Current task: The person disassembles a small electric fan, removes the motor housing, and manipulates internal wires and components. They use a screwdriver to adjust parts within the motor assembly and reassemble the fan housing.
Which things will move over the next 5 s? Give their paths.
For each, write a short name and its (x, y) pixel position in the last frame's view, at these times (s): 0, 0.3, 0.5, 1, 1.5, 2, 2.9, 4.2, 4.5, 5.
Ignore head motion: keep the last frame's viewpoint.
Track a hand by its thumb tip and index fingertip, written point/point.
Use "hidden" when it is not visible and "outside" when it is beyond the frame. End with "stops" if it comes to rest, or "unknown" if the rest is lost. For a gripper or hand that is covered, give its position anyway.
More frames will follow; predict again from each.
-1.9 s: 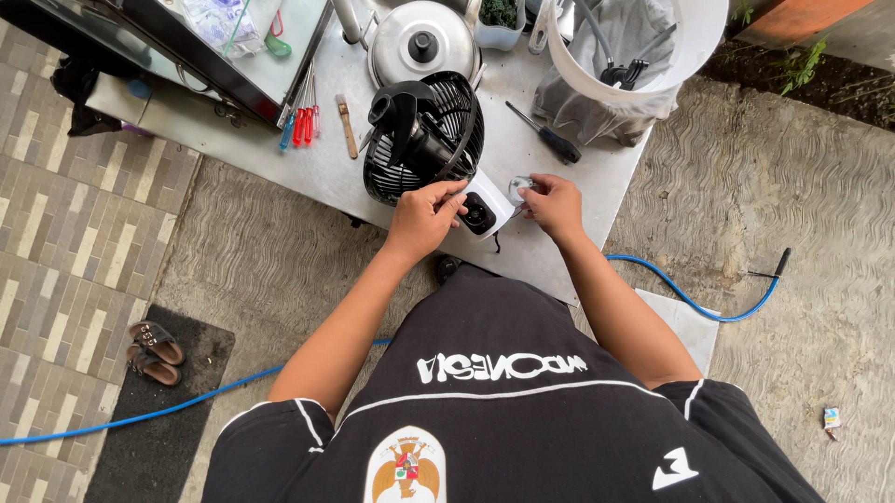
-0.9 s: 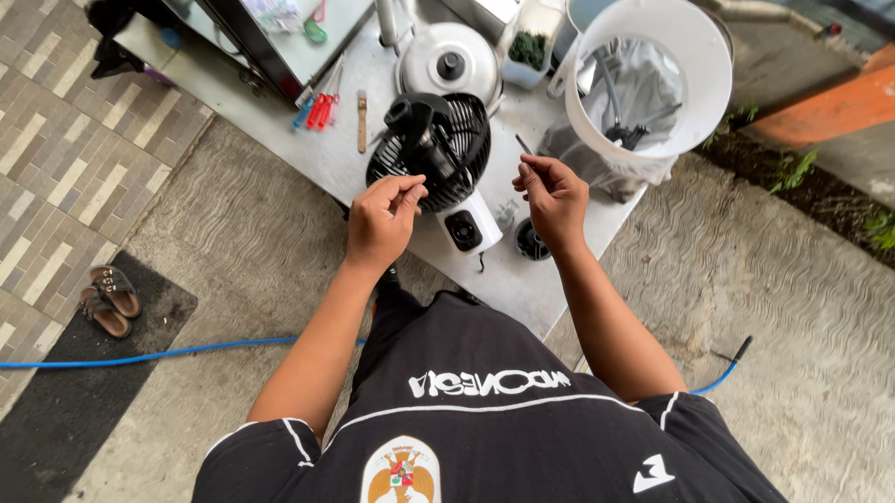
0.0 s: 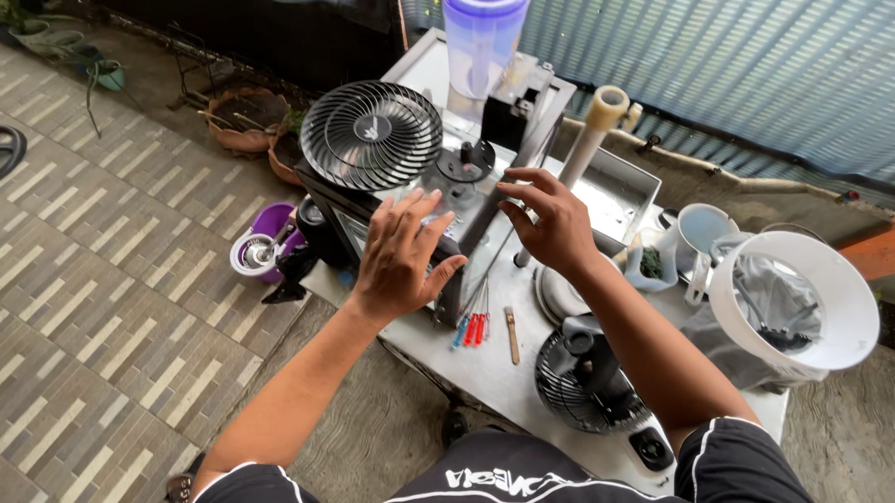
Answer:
small black fan with white housing: (594, 383) (594, 383) (594, 383) (594, 383) (594, 383) (594, 383) (565, 308) (618, 332) stops
round black plastic mounting plate: (466, 162) (466, 162) (448, 156) (524, 182) (615, 264) (658, 317) (647, 356) (673, 325) (651, 327) (684, 329)
left hand: (463, 258)/(447, 215) (456, 238)/(445, 194) (451, 234)/(439, 200) (452, 237)/(450, 206) (594, 300)/(586, 278) (666, 325)/(660, 317) (609, 388)/(635, 363) (645, 366)/(640, 309) (650, 368)/(636, 305) (658, 365)/(634, 305)
right hand: (503, 207)/(501, 191) (467, 187)/(459, 170) (462, 180)/(463, 173) (550, 204)/(543, 201) (661, 274)/(642, 273) (699, 331)/(684, 324) (645, 381)/(673, 353) (677, 343)/(670, 317) (676, 333)/(642, 322) (685, 360)/(692, 313)

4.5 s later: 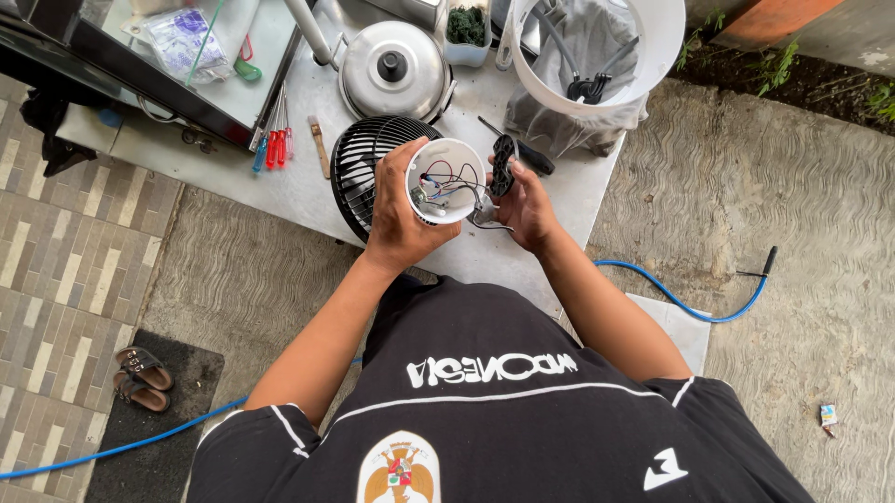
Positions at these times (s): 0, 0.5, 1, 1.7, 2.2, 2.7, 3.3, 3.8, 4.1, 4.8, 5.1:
round black plastic mounting plate: (503, 165) (503, 160) (454, 185) (456, 185) (457, 186) (462, 177) (461, 171) (458, 179) (459, 180) (459, 183) (458, 190)
left hand: (463, 214)/(420, 141) (472, 208)/(420, 142) (475, 215)/(428, 150) (465, 223)/(426, 149) (426, 201)/(425, 153) (445, 191)/(429, 189) (449, 193)/(438, 187) (427, 199)/(422, 176) (457, 202)/(454, 192) (439, 218)/(431, 153) (447, 219)/(438, 157)
right hand: (519, 166)/(491, 161) (489, 197)/(505, 136) (451, 233)/(455, 156) (460, 227)/(457, 162) (460, 226)/(462, 161) (459, 223)/(470, 151) (457, 216)/(471, 147) (456, 220)/(465, 153) (458, 215)/(463, 155) (453, 229)/(463, 160) (456, 230)/(459, 168)

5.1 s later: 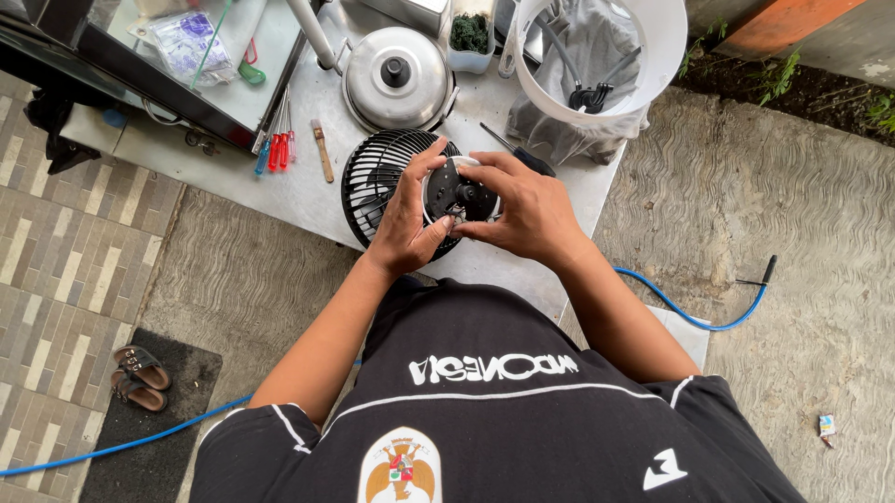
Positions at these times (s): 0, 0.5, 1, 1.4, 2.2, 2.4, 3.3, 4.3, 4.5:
left hand: (447, 220)/(439, 158) (446, 210)/(438, 177) (463, 203)/(455, 186) (459, 204)/(453, 185) (467, 212)/(465, 193) (467, 212)/(466, 186) (478, 240)/(456, 154) (481, 234)/(463, 161) (479, 230)/(459, 157)
right hand: (457, 231)/(461, 169) (463, 225)/(468, 178) (467, 229)/(467, 178) (488, 213)/(489, 183) (488, 209)/(490, 194) (487, 215)/(484, 190) (476, 216)/(479, 197) (471, 217)/(487, 206) (476, 214)/(486, 210)

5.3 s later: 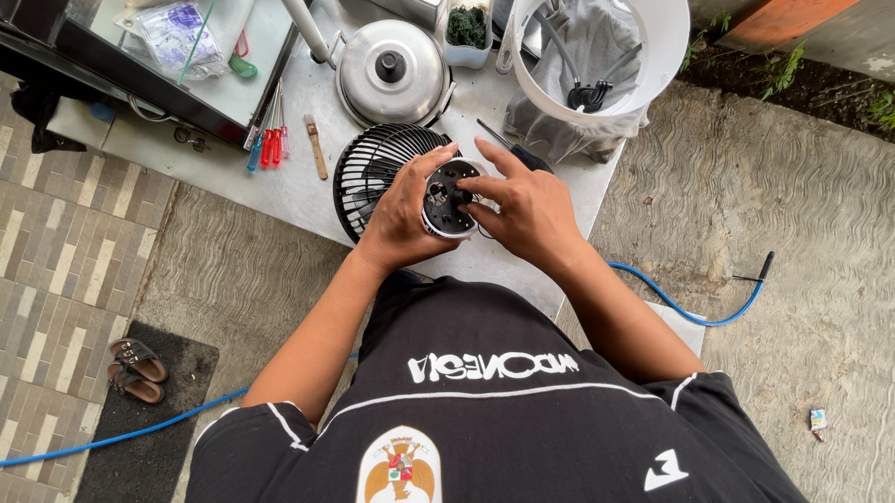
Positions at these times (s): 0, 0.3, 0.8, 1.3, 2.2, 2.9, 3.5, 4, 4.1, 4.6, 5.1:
round black plastic mounting plate: (452, 198) (449, 199) (446, 195) (443, 199) (447, 202) (428, 204) (497, 163) (480, 163) (488, 158) (488, 153) (495, 150)
left hand: (470, 230)/(448, 154) (468, 232)/(444, 156) (462, 234)/(437, 152) (461, 232)/(441, 157) (462, 233)/(440, 161) (453, 231)/(414, 162) (464, 223)/(411, 155) (465, 230)/(421, 194) (465, 231)/(420, 192) (421, 193)/(414, 196) (401, 200)/(410, 195)
right hand: (467, 211)/(464, 188) (489, 188)/(496, 169) (489, 167)/(481, 180) (461, 214)/(453, 182) (452, 216)/(453, 193) (436, 220)/(430, 193) (503, 165)/(513, 161) (487, 171)/(484, 149) (495, 167)/(492, 144) (499, 163)/(494, 140) (508, 158)/(500, 140)

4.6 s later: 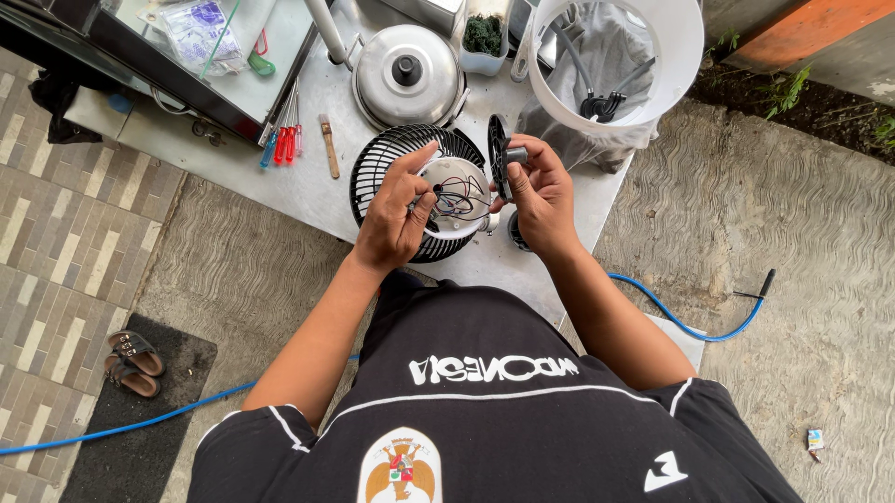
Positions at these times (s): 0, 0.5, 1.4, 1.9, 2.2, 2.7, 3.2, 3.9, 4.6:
round black plastic mounting plate: (502, 156) (509, 153) (454, 188) (462, 201) (463, 202) stops
small silver motor: (491, 221) (490, 219) (488, 238) (486, 247) (488, 247) (487, 246) (474, 256) stops
left hand: (434, 193)/(427, 196) (414, 199)/(423, 195) (428, 183)/(431, 150) (444, 186)/(446, 163) (443, 190)/(447, 165) (442, 187)/(445, 166) (443, 184)/(438, 168) (440, 191)/(440, 166) (436, 198)/(442, 169)
right hand: (512, 167)/(508, 144) (521, 162)/(513, 144) (466, 206)/(471, 183) (468, 216)/(479, 204) (467, 215)/(478, 203) (467, 217)/(473, 199) (465, 219)/(462, 199) (468, 215)/(464, 200) (473, 213)/(462, 203)

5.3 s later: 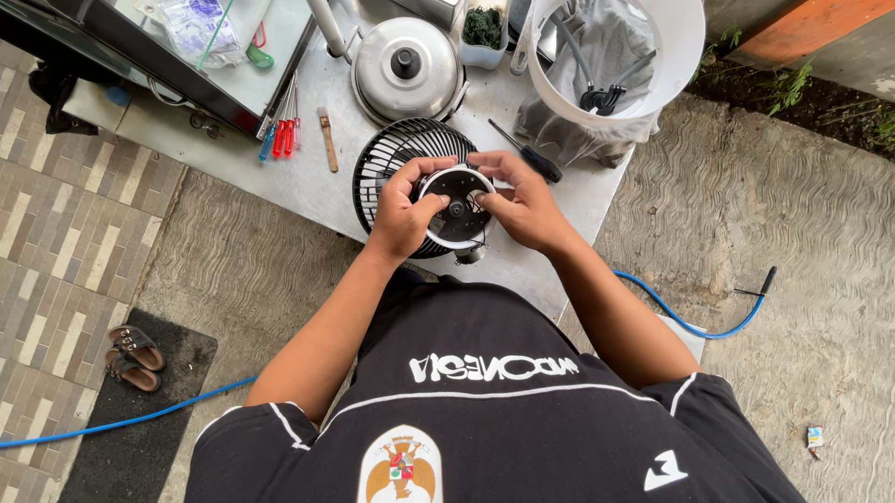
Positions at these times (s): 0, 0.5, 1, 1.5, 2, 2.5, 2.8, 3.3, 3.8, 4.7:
small black fan with white housing: (427, 191) (428, 192) (430, 188) (429, 189) (421, 183) (424, 174) (427, 172) (430, 169) (410, 176) (386, 181)
round black plastic mounting plate: (456, 208) (460, 205) (461, 199) (460, 209) (441, 201) (434, 191) (438, 188) (448, 184) (427, 192) (481, 161)
small silver motor: (470, 253) (475, 253) (491, 242) hidden hidden hidden hidden hidden hidden (439, 225)
left hand: (442, 197)/(452, 167) (446, 193)/(453, 168) (444, 193)/(447, 163) (441, 203)/(436, 168) (422, 197)/(418, 157) (434, 215)/(403, 143) (465, 234)/(412, 140) (469, 210)/(416, 135) (450, 213)/(415, 149) (425, 224)/(386, 142)
right hand: (477, 196)/(471, 160) (486, 190)/(463, 163) (480, 176)/(470, 167) (479, 187)/(463, 161) (458, 184)/(450, 139) (448, 193)/(465, 127) (486, 189)/(476, 122) (482, 187)/(466, 158) (430, 206)/(431, 174) (498, 160)/(494, 127)

